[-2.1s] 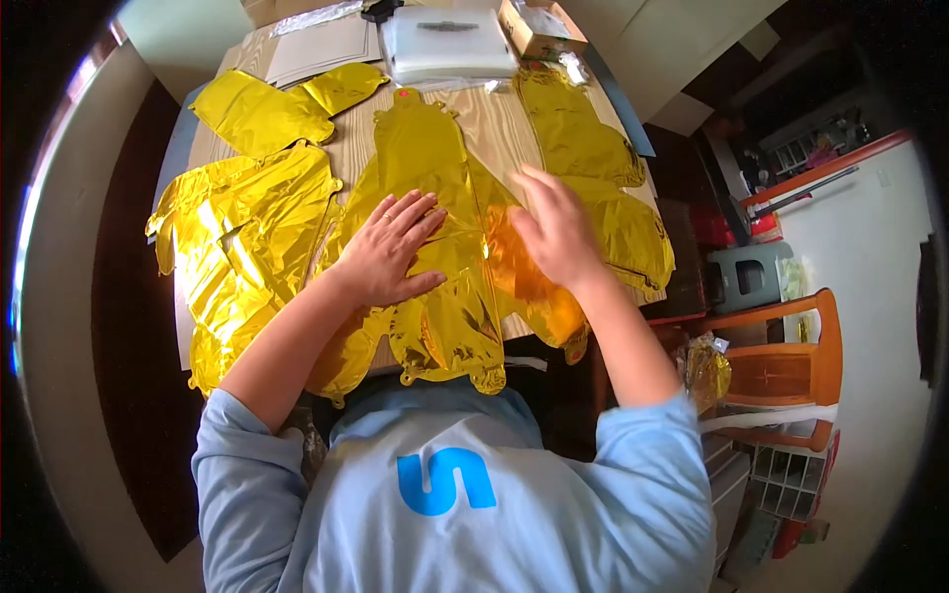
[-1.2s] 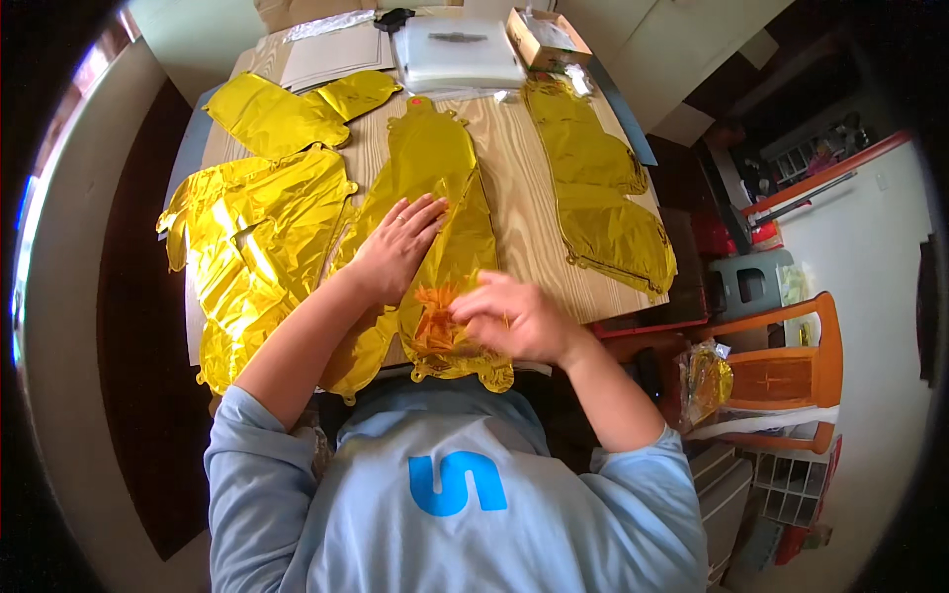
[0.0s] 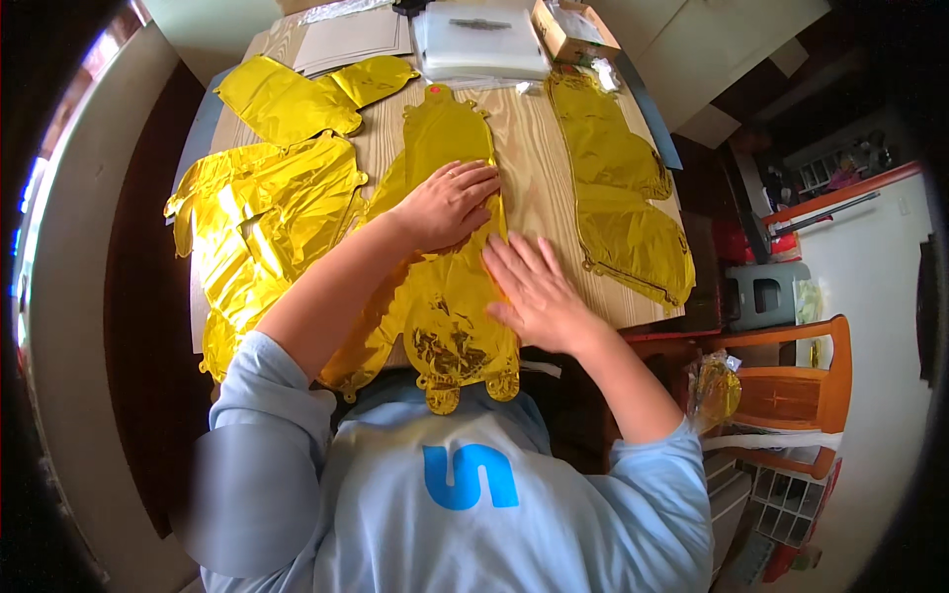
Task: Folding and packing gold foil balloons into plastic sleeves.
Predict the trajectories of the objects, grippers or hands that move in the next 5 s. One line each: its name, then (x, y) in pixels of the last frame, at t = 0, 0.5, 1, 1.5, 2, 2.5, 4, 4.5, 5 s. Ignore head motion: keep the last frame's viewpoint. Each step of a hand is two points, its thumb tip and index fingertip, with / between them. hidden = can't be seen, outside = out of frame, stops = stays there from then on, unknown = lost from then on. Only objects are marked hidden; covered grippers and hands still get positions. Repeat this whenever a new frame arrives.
gold foil letter balloon: (445, 259) (445, 255) (430, 263) (447, 265) (454, 265) (457, 257) (468, 251) (462, 239) (462, 229)
left hand: (486, 210)/(501, 179) (479, 161)/(477, 127) (337, 373)/(361, 386) (456, 371)/(452, 358) (429, 289)/(440, 247) (421, 257)/(428, 214) (432, 265)/(425, 198) (420, 250)/(414, 195) (416, 170)/(399, 129)
right hand: (491, 307)/(492, 248) (497, 359)/(497, 297) (469, 330)/(461, 293) (497, 292)/(488, 273) (500, 295)/(504, 252) (444, 357)/(439, 315) (420, 351)/(421, 303) stops

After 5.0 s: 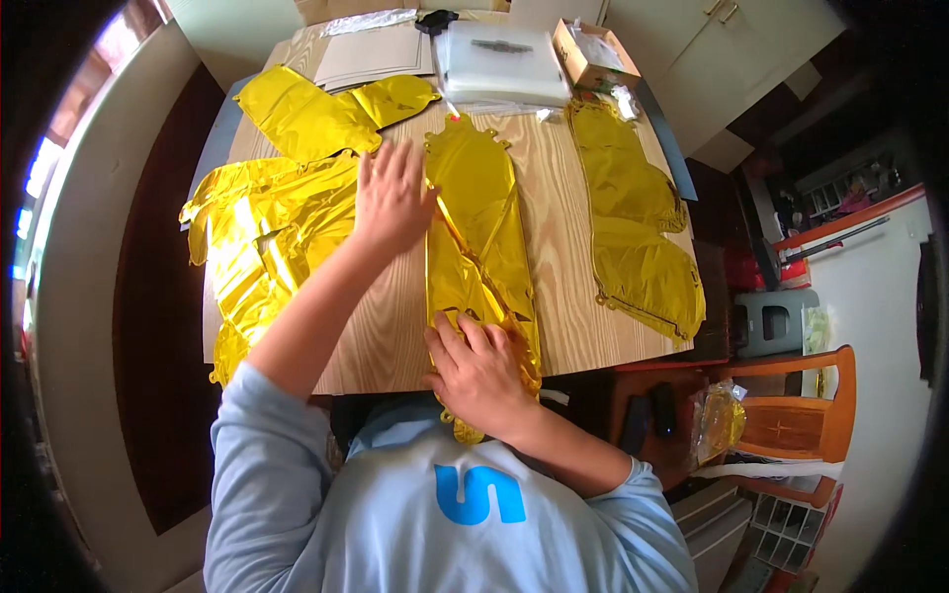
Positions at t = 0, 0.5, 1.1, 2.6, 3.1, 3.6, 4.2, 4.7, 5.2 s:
gold foil letter balloon: (477, 264) (480, 263) (458, 231) (438, 219) (438, 219) (482, 332) (479, 372) (478, 369) (479, 393)
FALL printed cardboard insert: (375, 55) (375, 55) (375, 55) (384, 46) (448, 48) (475, 250) (469, 285) (469, 295) (473, 317)
thin white straw: (452, 110) (452, 110) (437, 92) hidden hidden hidden hidden (451, 116) (451, 116)
left hand: (431, 195)/(416, 152) (458, 240)/(430, 187) (476, 287)/(460, 218) (357, 36)/(358, 51) (410, 113)/(426, 79) (455, 415)/(457, 359) (429, 397)/(447, 382) (417, 383)/(435, 349) (420, 389)/(435, 370)
right hand: (430, 380)/(431, 334) (435, 381)/(429, 335) (427, 83)/(434, 86) (392, 84)/(393, 71) (476, 43)/(458, 50) (523, 247)/(540, 246) (519, 280)/(547, 287) (548, 375)/(540, 329) (527, 396)/(519, 382)

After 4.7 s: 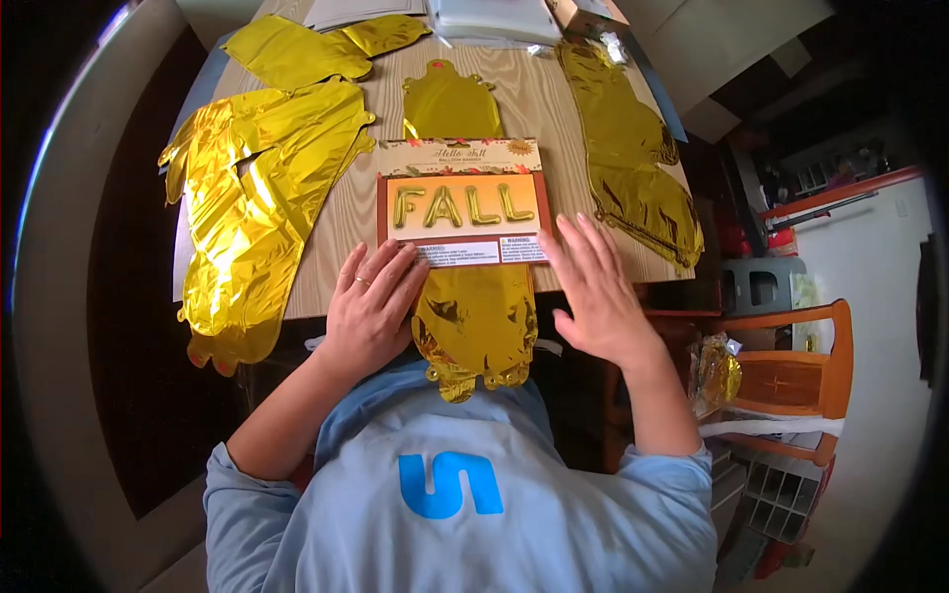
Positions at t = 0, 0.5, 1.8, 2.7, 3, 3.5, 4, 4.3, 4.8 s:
gold foil letter balloon: (472, 285) (474, 310) (447, 215) (466, 201) (459, 195) (459, 184) (458, 178) (454, 179) (451, 192)
FALL printed cardboard insert: (461, 203) (466, 226) (466, 220) (479, 238) (467, 232) (464, 219) stops
left hand: (404, 306)/(424, 262) (408, 310)/(425, 284) (436, 305)/(452, 284) (417, 312)/(448, 273) (413, 305)/(440, 273) (402, 283)/(428, 257) (426, 317)/(443, 255) (445, 279)/(445, 218) (445, 148)/(457, 103)
right hand: (549, 292)/(539, 235) (526, 314)/(517, 296) (491, 280)/(490, 262) (509, 318)/(504, 291) (491, 298)/(479, 265) (460, 289)/(469, 249) (431, 322)/(429, 261) (433, 334)/(422, 279) (433, 333)/(413, 277)

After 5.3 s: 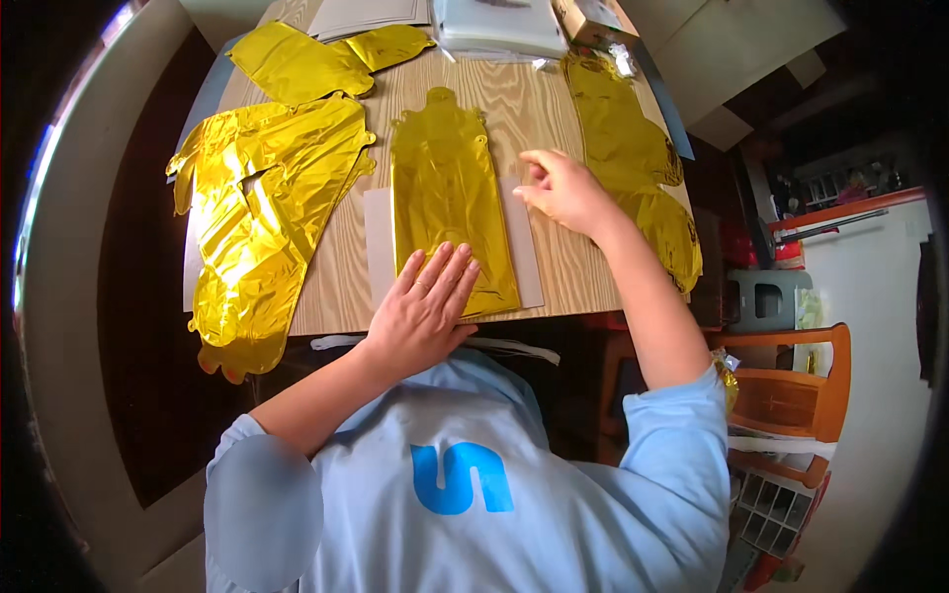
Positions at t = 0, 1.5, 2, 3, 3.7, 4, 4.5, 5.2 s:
gold foil letter balloon: (449, 208) (456, 216) (456, 245) (457, 305) (458, 403) (467, 334) (470, 285) (457, 300)
FALL printed cardboard insert: (452, 249) (456, 274) (450, 282) (456, 360) (456, 415) (468, 354) (473, 300) (461, 310)
right hand: (520, 192)/(527, 168) (524, 215)/(541, 192) (535, 301)/(555, 299) (531, 337)/(529, 289) (554, 387)/(541, 377) (540, 281)/(532, 275) (529, 229)/(542, 209) (511, 334)/(517, 320)

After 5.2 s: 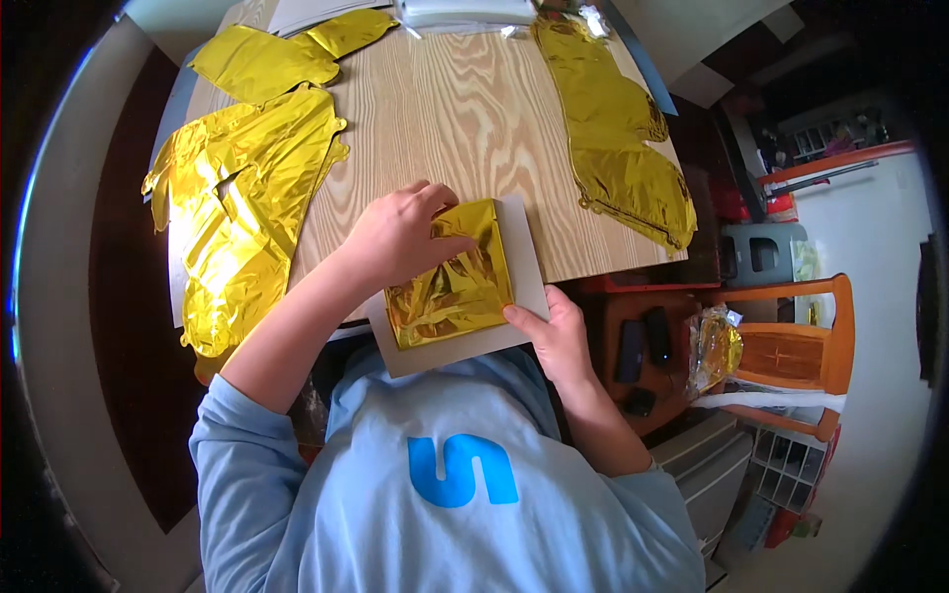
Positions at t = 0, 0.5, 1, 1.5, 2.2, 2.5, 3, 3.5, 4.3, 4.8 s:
gold foil letter balloon: (448, 277) (441, 290) (445, 286) (451, 293) (445, 300) (447, 296) (449, 288) (447, 267) (443, 249) (433, 249)
FALL printed cardboard insert: (454, 288) (447, 301) (454, 299) (458, 302) (446, 310) (449, 305) (454, 297) (454, 283) (448, 269) (442, 271)
left hand: (461, 239)/(446, 205) (451, 227)/(429, 234) (439, 211)/(422, 219) (434, 234)/(421, 228) (427, 237)/(431, 236) (426, 238)/(425, 242) (433, 228)/(416, 246) (437, 211)/(398, 192) (428, 276)/(416, 210) (423, 273)/(417, 211)
right hand: (508, 307)/(512, 292) (510, 323)/(513, 308) (520, 315)/(526, 306) (521, 319)/(525, 305) (513, 325)/(512, 307) (513, 328)/(516, 307) (515, 323)/(523, 304) (507, 302)/(519, 282) (515, 282)/(543, 245) (395, 255)/(423, 191)

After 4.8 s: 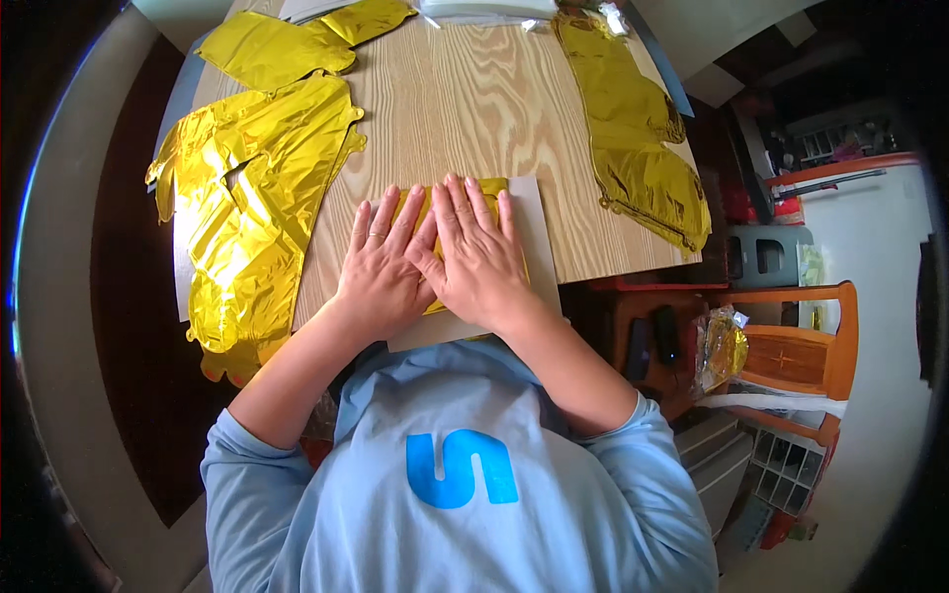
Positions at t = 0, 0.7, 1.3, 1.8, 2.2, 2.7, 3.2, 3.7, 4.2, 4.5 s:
FALL printed cardboard insert: (464, 267) (464, 267) (464, 267) (464, 267) (464, 267) (450, 269) (603, 284) (460, 156) (439, 235) (437, 237)
left hand: (441, 269)/(436, 205) (445, 275)/(432, 205) (410, 320)/(400, 208) (447, 295)/(418, 210) (441, 297)/(410, 210) (462, 278)/(424, 201) (458, 286)/(422, 202) (458, 310)/(422, 201) (395, 276)/(342, 182) (404, 303)/(364, 207)
right hand: (413, 251)/(443, 185) (510, 220)/(540, 155) (423, 284)/(451, 187) (441, 259)/(460, 184) (479, 241)/(498, 188) (527, 309)/(512, 306) (666, 319)/(654, 310) (547, 203)/(556, 199) (513, 181)/(517, 157) (476, 193)/(453, 161)

